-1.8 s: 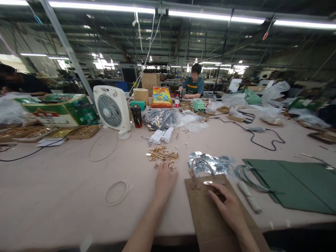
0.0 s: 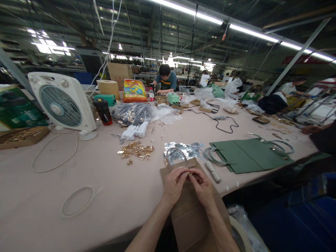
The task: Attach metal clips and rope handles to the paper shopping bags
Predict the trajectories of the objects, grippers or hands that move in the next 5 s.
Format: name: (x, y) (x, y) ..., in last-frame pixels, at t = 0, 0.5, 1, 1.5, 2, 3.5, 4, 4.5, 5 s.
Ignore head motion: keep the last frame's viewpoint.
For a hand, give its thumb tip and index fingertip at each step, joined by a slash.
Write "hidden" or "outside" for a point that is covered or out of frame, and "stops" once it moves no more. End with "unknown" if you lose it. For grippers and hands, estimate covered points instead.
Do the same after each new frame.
thin white tape roll: (79, 201) (79, 201) (79, 201) (79, 201) (79, 201) (79, 201) (112, 184) (174, 177) (175, 178)
left hand: (187, 173)/(189, 170) (187, 175)/(189, 168) (188, 176)/(189, 171) (189, 176)/(190, 172) (188, 177)/(190, 172) (115, 188)/(110, 180) (118, 188)/(120, 181) (181, 187)/(183, 179) (185, 186)/(189, 181)
right hand: (190, 176)/(189, 171) (192, 177)/(188, 171) (191, 175)/(189, 173) (193, 176)/(191, 179) (192, 175)/(189, 175) (190, 176)/(189, 169) (189, 182)/(185, 178) (193, 185)/(189, 176) (190, 186)/(188, 186)

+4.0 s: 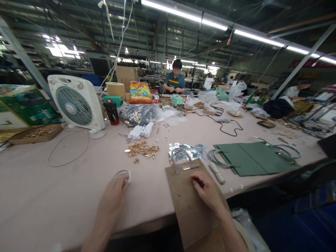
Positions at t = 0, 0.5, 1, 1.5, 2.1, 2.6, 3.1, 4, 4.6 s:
small gold metal clip: (192, 178) (193, 178) (193, 178) (193, 178) (193, 178) (193, 178) (193, 178) (192, 177) (202, 172)
thin white tape roll: (121, 179) (179, 175) (181, 176) (176, 180) (173, 181) (150, 170) (134, 176) (105, 189) (105, 189)
left hand: (127, 183)/(128, 177) (186, 184)/(189, 177) (190, 185)/(194, 180) (191, 183)/(192, 185) (189, 185)/(189, 190) (162, 169)/(165, 167) (130, 180)/(133, 167) (195, 178)/(190, 175) (205, 176)/(205, 173)
right hand: (194, 181)/(190, 177) (198, 184)/(194, 175) (195, 184)/(193, 184) (196, 185)/(196, 181) (193, 187)/(193, 190) (208, 179)/(208, 178) (209, 178)/(208, 177) (208, 175)/(207, 175) (209, 170)/(206, 166)

